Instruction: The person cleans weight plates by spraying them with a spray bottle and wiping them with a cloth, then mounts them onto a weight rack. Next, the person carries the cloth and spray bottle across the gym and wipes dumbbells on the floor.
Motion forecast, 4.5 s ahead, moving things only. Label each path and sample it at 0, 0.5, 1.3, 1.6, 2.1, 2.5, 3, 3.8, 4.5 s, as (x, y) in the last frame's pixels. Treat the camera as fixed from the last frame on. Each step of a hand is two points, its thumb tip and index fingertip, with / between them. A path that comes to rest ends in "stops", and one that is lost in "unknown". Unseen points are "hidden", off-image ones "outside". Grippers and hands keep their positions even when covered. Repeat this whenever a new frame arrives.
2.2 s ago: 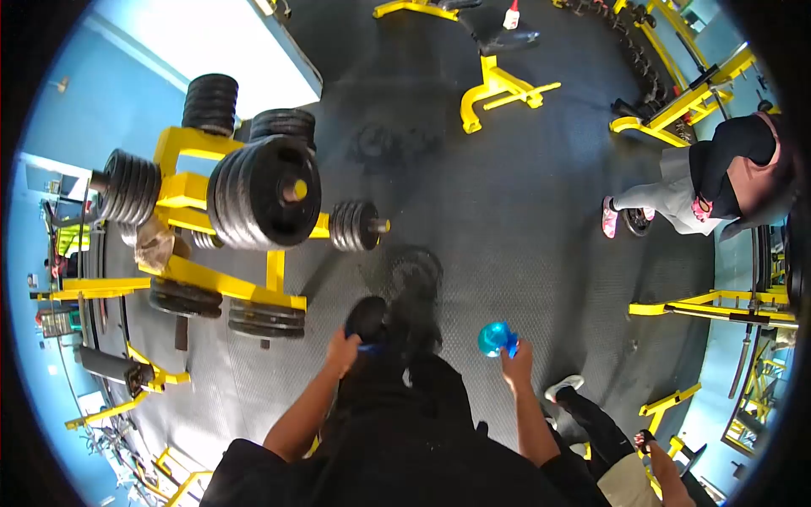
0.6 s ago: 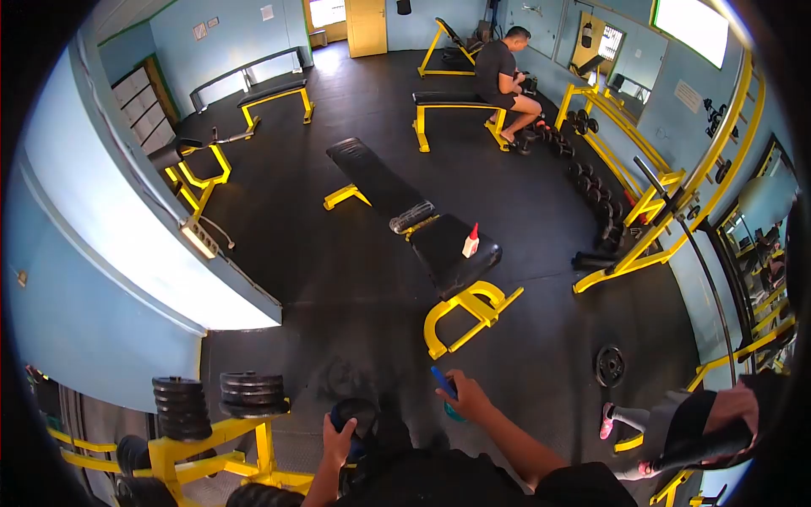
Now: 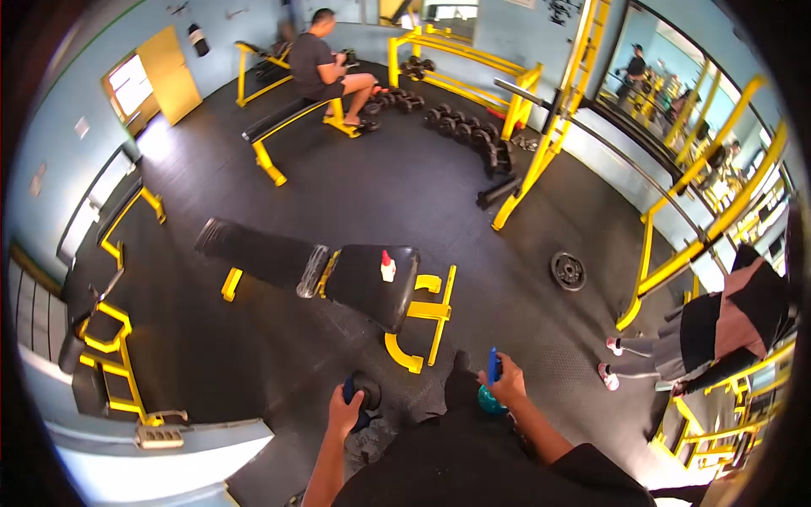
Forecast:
teal spray bottle with blue trigger: (490, 388) (508, 328) (517, 252) (534, 254) (503, 200) (484, 184) (467, 128) (498, 130) (476, 151)
gray and blue cloth: (362, 397) (443, 311) (447, 237) (423, 217) (407, 144) (422, 110) (430, 97) (498, 89) (464, 143)
left hand: (360, 393)/(349, 387) (438, 301)/(433, 299) (442, 228)/(431, 232) (422, 216)/(419, 219) (404, 142)/(401, 144) (418, 106)/(414, 109) (426, 94)/(425, 96) (487, 90)/(487, 93) (462, 140)/(462, 141)
right hand: (479, 375)/(498, 353) (513, 289)/(522, 277) (516, 208)/(516, 202) (524, 211)/(531, 212) (494, 163)/(501, 166) (484, 146)/(491, 149) (471, 97)/(478, 96) (486, 103)/(493, 106) (483, 126)/(486, 127)

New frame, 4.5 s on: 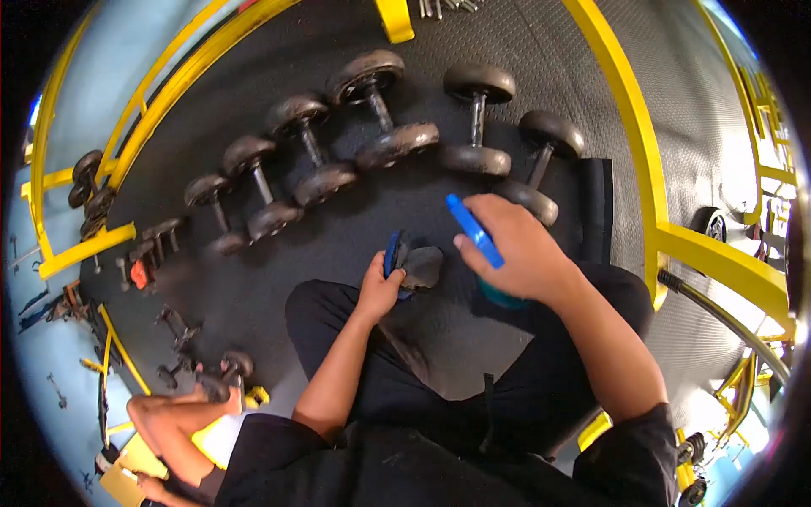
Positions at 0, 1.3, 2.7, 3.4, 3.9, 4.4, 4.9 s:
teal spray bottle with blue trigger: (494, 269) (480, 225) (565, 201) stops
gray and blue cloth: (414, 265) (415, 229) (443, 234) (407, 165) (407, 168) (425, 203) (465, 224)
large black dumbbell: (381, 112) (381, 112) (381, 112) (386, 110) (386, 111) (393, 139) (418, 229)
left hand: (400, 270)/(394, 253) (405, 232)/(405, 218) (435, 242)/(427, 223) (379, 121)/(395, 129) (397, 161)/(393, 133) (399, 182)/(399, 155) (372, 203)/(400, 207)
right hand: (465, 245)/(468, 212) (459, 214)/(488, 184) (490, 228)/(493, 228) (390, 152)/(393, 139) (408, 161)/(403, 159) (440, 184)/(411, 171) (458, 228)/(463, 218)

